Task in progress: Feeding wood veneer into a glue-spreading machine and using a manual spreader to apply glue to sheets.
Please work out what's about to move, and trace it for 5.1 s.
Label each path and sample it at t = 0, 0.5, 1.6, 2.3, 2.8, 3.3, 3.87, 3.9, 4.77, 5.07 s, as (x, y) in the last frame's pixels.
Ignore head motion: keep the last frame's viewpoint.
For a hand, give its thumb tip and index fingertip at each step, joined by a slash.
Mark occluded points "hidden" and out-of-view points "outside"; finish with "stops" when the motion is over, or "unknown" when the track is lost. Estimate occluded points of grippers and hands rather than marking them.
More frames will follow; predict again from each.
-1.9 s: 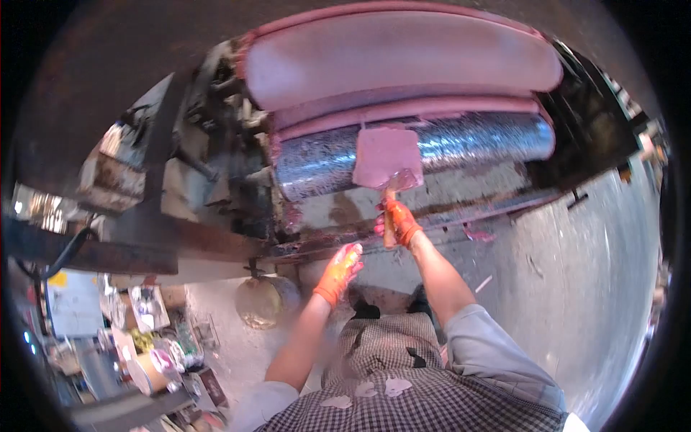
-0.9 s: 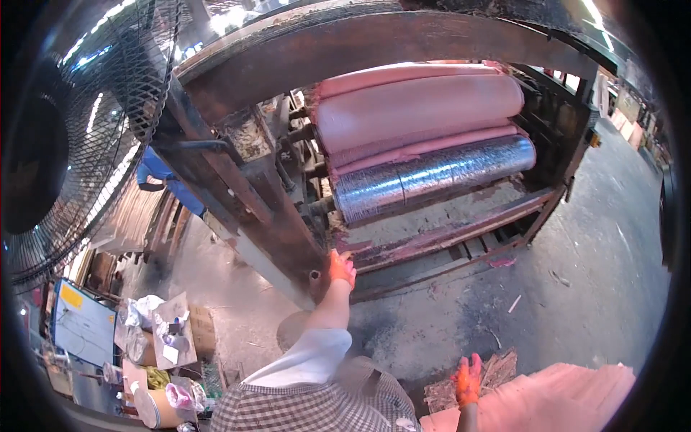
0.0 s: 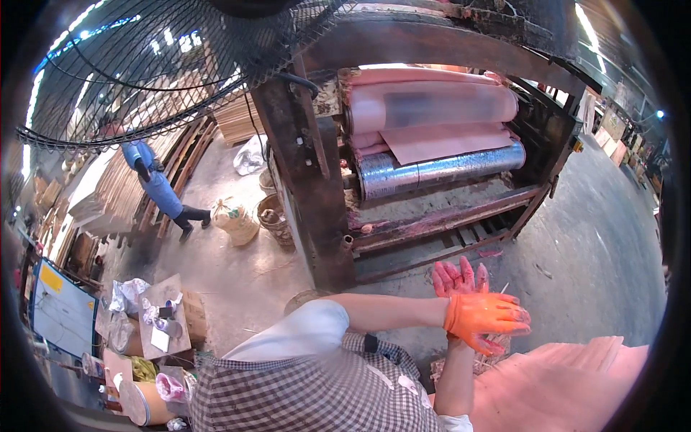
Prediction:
pink glue-coated veneer sheet: (446, 141) (446, 141) (519, 200) (629, 306) outside (561, 427) (557, 429) (557, 431) outside outside
pink glue-coated veneer sheet: hidden hidden hidden hidden (538, 203) (538, 203) (462, 218) (462, 217) (571, 257) (612, 372)
left hand: (495, 353)/(528, 327) (495, 282)/(502, 288) (409, 208)/(419, 216) (592, 358)/(601, 349) (525, 259)/(535, 249) (465, 77)/(449, 50) (403, 210)/(404, 218) (406, 214)/(406, 221) (573, 292)/(569, 291) (580, 390)/(587, 382)
right hand: (487, 273)/(467, 257) (478, 356)/(470, 357) (464, 318)/(470, 328) (497, 395)/(496, 401) unknown

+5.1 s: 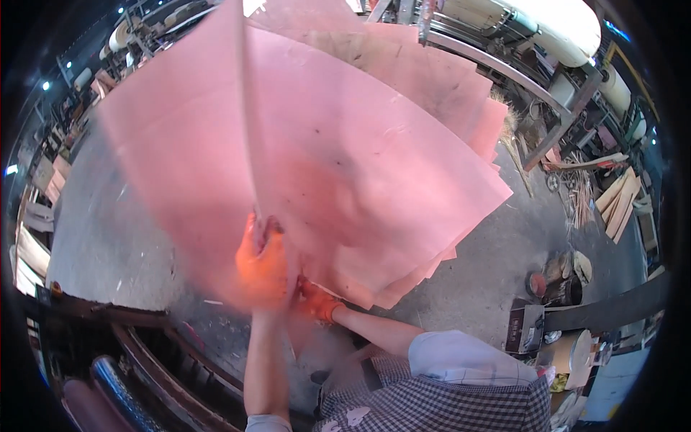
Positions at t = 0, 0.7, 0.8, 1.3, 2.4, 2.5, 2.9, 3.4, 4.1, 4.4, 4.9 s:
wooden-handled glue spreader paddle: outside outside outside outside outside hidden hidden hidden outside (182, 426) (188, 263)
pink glue-coated veneer sheet: (221, 151) (310, 165) (304, 169) (350, 357) stops
left hand: (272, 228)/(255, 215) (250, 382)/(231, 385) (255, 421)/outside outside outside outside outside (370, 380)/(381, 375) outside outside (279, 428)/(276, 424)
right hand: (293, 307)/(293, 284) (406, 226)/(405, 220) (392, 240)/(391, 243) (278, 336)/(279, 332) outside outside unknown

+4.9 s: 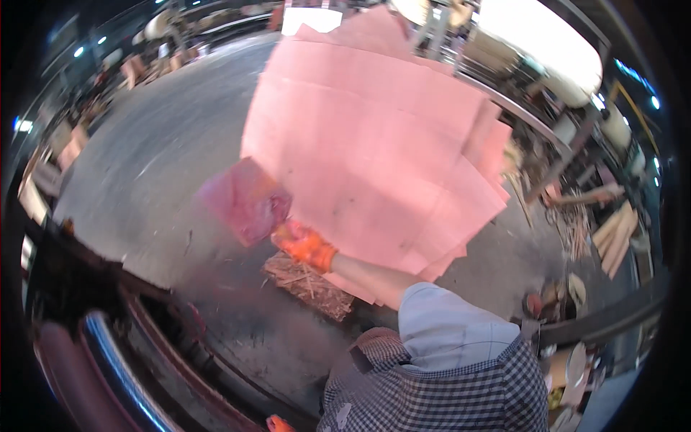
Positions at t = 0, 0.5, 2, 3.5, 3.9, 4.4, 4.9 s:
wooden-handled glue spreader paddle: (250, 204) (467, 159) (402, 88) (359, 84) (419, 64) (373, 64) (330, 86)
pink glue-coated veneer sheet: (356, 167) (356, 167) (252, 171) (233, 181) (226, 192) stops
left hand: (285, 423)/(281, 418) (376, 211)/(350, 190) (215, 202)/(214, 196) (197, 243)/(188, 239) (193, 258)/(183, 252) (193, 255)/(181, 255) (200, 258)/(185, 258)
right hand: (270, 247)/(272, 245) (467, 192)/(467, 194) (425, 113)/(422, 101) (383, 103)/(386, 100) (426, 98)/(428, 101) (391, 91)/(394, 96) (359, 110)/(362, 111)

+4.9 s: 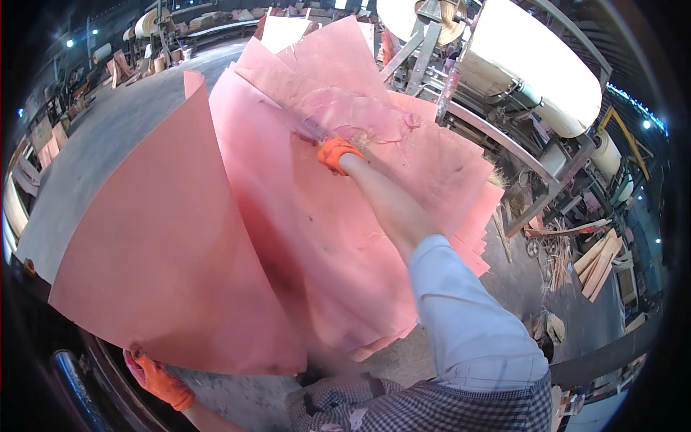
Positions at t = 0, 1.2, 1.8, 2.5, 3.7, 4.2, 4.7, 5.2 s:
wooden-handled glue spreader paddle: (296, 127) (316, 192) (327, 211) (348, 114) (390, 188) (327, 203) (416, 230) (540, 251)
pink glue-coated veneer sheet: (167, 248) (178, 243) (173, 235) (171, 242) (185, 244) (201, 232) (243, 212) (318, 206)
left hand: (138, 354)/(126, 345) (164, 344)/(142, 332) (165, 333)/(152, 322) (161, 341)/(149, 332) (166, 338)/(151, 328) (198, 327)/(192, 320) (275, 300)/(271, 302) (398, 334)/(387, 303)
right hand: (330, 162)/(334, 163) (341, 222)/(343, 223) (365, 230)/(363, 216) (373, 147)/(376, 131) (440, 201)/(432, 190) (346, 207)/(345, 204) (439, 238)/(437, 240) (517, 282)/(517, 271)

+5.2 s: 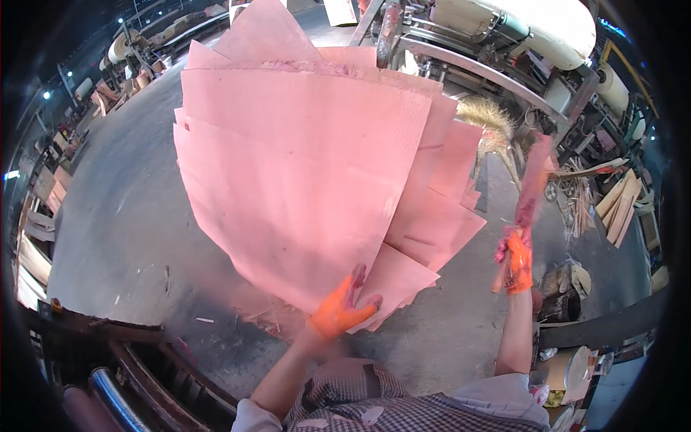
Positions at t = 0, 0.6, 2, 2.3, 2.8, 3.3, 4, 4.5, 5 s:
wooden-handled glue spreader paddle: (532, 189) (196, 294) outside stops
left hand: (369, 302)/(355, 268) (255, 368)/(260, 351) outside outside (269, 414)/(280, 417) (262, 409)/(273, 411) (277, 429)/(289, 428) outside outside
right hand: (512, 230)/(512, 216) (237, 321)/(238, 330) (306, 351)/(314, 344) (308, 340)/(321, 338) (333, 329)/(340, 324) (335, 335)/(333, 329) (321, 336)/(323, 333) stops

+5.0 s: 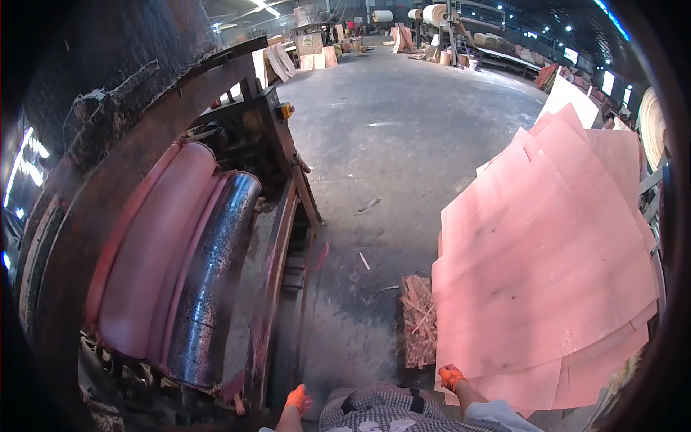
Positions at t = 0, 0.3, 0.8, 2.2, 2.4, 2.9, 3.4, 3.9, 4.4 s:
pink glue-coated veneer sheet: hidden hidden (183, 257) (260, 291) (270, 285) (324, 252) (568, 256) (551, 262) (533, 263)
pink glue-coated veneer sheet: hidden hidden hidden hidden hidden hidden (319, 235) (275, 266) (244, 287)
left hand: (303, 385)/(306, 391) (303, 379)/(307, 386) (304, 379)/(307, 386) (231, 373)/(232, 367) (232, 367)/(233, 358) (342, 283)/(336, 282) (490, 292)/(491, 267) (248, 350)/(242, 341) (224, 363)/(229, 357)
right hand: (442, 372)/(442, 372) (442, 372)/(443, 373) (445, 375)/(446, 375) (412, 355)/(417, 350) (398, 367)/(406, 357) (376, 342)/(392, 327) (614, 251)/(626, 244) (515, 289)/(516, 292) (388, 353)/(395, 343)

